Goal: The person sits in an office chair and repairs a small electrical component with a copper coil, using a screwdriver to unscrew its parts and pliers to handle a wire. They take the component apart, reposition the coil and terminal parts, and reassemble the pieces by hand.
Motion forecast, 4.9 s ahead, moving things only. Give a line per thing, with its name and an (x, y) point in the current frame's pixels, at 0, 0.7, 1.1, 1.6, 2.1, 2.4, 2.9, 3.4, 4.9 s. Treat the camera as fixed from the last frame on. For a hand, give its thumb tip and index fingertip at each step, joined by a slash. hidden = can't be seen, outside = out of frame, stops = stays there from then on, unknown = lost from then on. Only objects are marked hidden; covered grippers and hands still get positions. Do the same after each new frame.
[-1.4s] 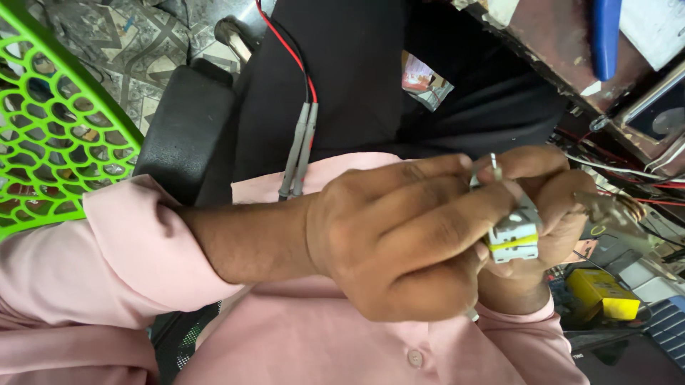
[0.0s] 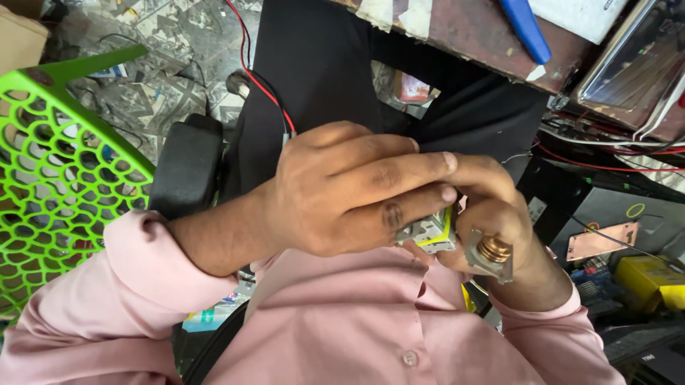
grey metal housing with yellow band: (430, 230) (446, 228) (446, 226) (447, 235) (450, 261) (449, 258) (445, 244) (445, 239) (422, 166)
copper coil on metal plate: (491, 252) (519, 229) (516, 219) (516, 230) (532, 267) (529, 264) (517, 241) (511, 230) (517, 200)
left hand: (411, 206)/(451, 184) (392, 225)/(388, 207) (385, 218)/(380, 207) (387, 214)/(399, 194) (402, 218)/(418, 201) (397, 213)/(415, 195) (391, 199)/(402, 185) (395, 193)/(414, 180) (432, 211)/(420, 169)
right hand: (408, 232)/(461, 219) (460, 247)/(475, 224) (458, 245)/(473, 224) (459, 247)/(469, 226) (460, 250)/(468, 233) (457, 246)/(465, 231) (454, 239)/(461, 228) (459, 227)/(462, 222) (444, 222)/(485, 209)

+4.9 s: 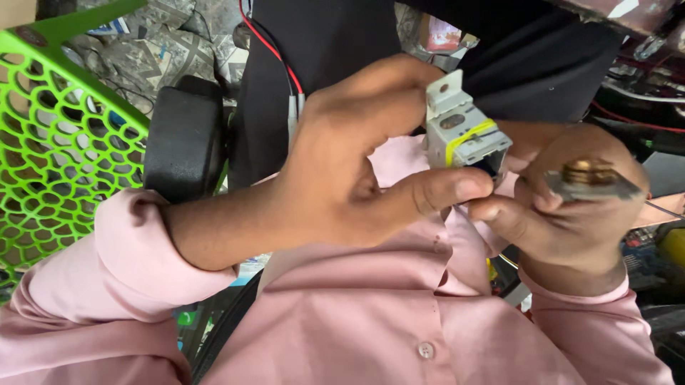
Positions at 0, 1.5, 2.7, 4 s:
grey metal housing with yellow band: (467, 137) (485, 141) (428, 92) (422, 80)
copper coil on metal plate: (589, 179) (588, 155) (504, 115) (489, 107)
left hand: (477, 197)/(463, 140) (473, 173)/(481, 147) (424, 117)/(427, 107) (418, 107)/(417, 115)
right hand: (486, 203)/(541, 188) (510, 213)/(546, 187) (426, 163)/(481, 145) (419, 158)/(473, 145)

